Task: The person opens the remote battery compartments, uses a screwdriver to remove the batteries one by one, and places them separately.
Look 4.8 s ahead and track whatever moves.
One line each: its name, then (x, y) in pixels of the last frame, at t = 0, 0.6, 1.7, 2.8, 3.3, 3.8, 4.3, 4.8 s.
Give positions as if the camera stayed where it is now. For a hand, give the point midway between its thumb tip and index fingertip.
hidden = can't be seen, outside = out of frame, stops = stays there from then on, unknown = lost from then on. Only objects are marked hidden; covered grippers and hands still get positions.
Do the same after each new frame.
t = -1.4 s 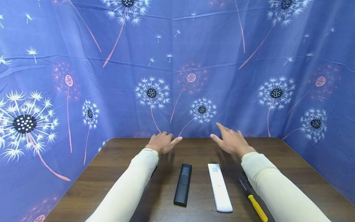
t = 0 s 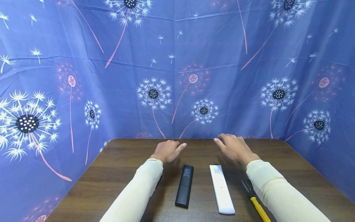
left hand: (186, 147) (194, 150) (195, 156) (203, 161) (209, 164) (213, 168) (219, 172) (220, 176)
right hand: (221, 139) (221, 151) (221, 160) (221, 164) (223, 165) (225, 168) (228, 168) (229, 172)

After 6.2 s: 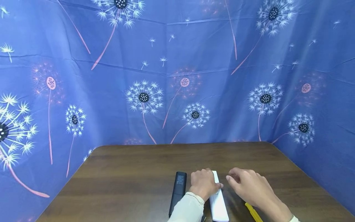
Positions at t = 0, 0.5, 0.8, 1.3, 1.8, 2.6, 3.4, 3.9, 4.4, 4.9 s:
white remote control: (217, 195) (217, 195) (217, 195) (217, 193) (217, 192) (219, 188) (218, 182) (219, 182) (219, 182) (216, 179)
white battery cover: (219, 206) (218, 205) (219, 204) (219, 203) (218, 202) (222, 199) (220, 192) (224, 192) (225, 193) (223, 186)
left hand: (220, 184) (220, 186) (220, 187) (220, 185) (219, 181) (221, 177) (219, 169) stops
right hand: (232, 180) (239, 175) (239, 178) (239, 179) (240, 183) (239, 184) (237, 186) (234, 185) (225, 184) (221, 182)

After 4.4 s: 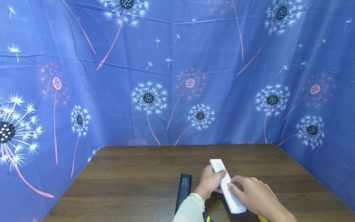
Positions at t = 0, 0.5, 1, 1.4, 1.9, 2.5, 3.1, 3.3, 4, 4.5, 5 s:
white remote control: (227, 186) (224, 183) (223, 182) (223, 182) (221, 181) stops
white battery cover: (232, 197) (230, 190) (229, 189) (228, 188) (226, 187) stops
left hand: (226, 172) (224, 170) (224, 169) (224, 168) (220, 166) stops
right hand: (233, 188) (228, 185) (228, 189) (227, 186) (225, 186) stops

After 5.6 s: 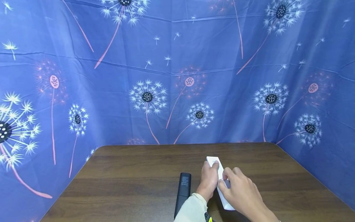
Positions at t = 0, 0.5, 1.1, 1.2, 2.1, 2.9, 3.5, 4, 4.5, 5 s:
white battery cover: (227, 186) (227, 185) (228, 183) (227, 184) (245, 186) (259, 193) (268, 202) (273, 207) (279, 215) (283, 219)
right hand: (228, 184) (227, 182) (229, 181) (229, 181) (246, 181) (258, 187) (266, 195) (269, 199) (275, 205) (279, 211)

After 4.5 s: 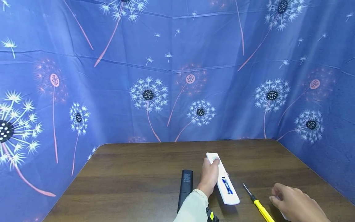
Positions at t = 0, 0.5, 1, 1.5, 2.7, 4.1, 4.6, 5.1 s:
white battery cover: (281, 210) (285, 215) (285, 218) hidden hidden hidden hidden hidden
yellow and black screwdriver: (258, 204) (258, 204) (258, 204) (258, 204) (258, 202) (257, 202) (259, 199) (257, 193)
right hand: (277, 200) (280, 206) (272, 196) (258, 200) (255, 203) (258, 204) (258, 198) (255, 194)

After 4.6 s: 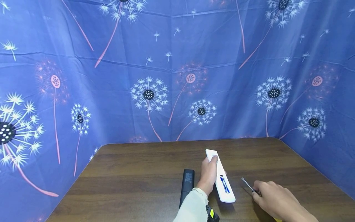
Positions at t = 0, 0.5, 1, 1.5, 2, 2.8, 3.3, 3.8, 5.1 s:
yellow and black screwdriver: (261, 198) (258, 192) (257, 184) (255, 186) (254, 189) (253, 191) (251, 192) (249, 192) (248, 190)
right hand: (260, 197) (257, 193) (254, 184) (253, 188) (250, 192) (248, 195) (247, 196) (246, 196) (244, 195)

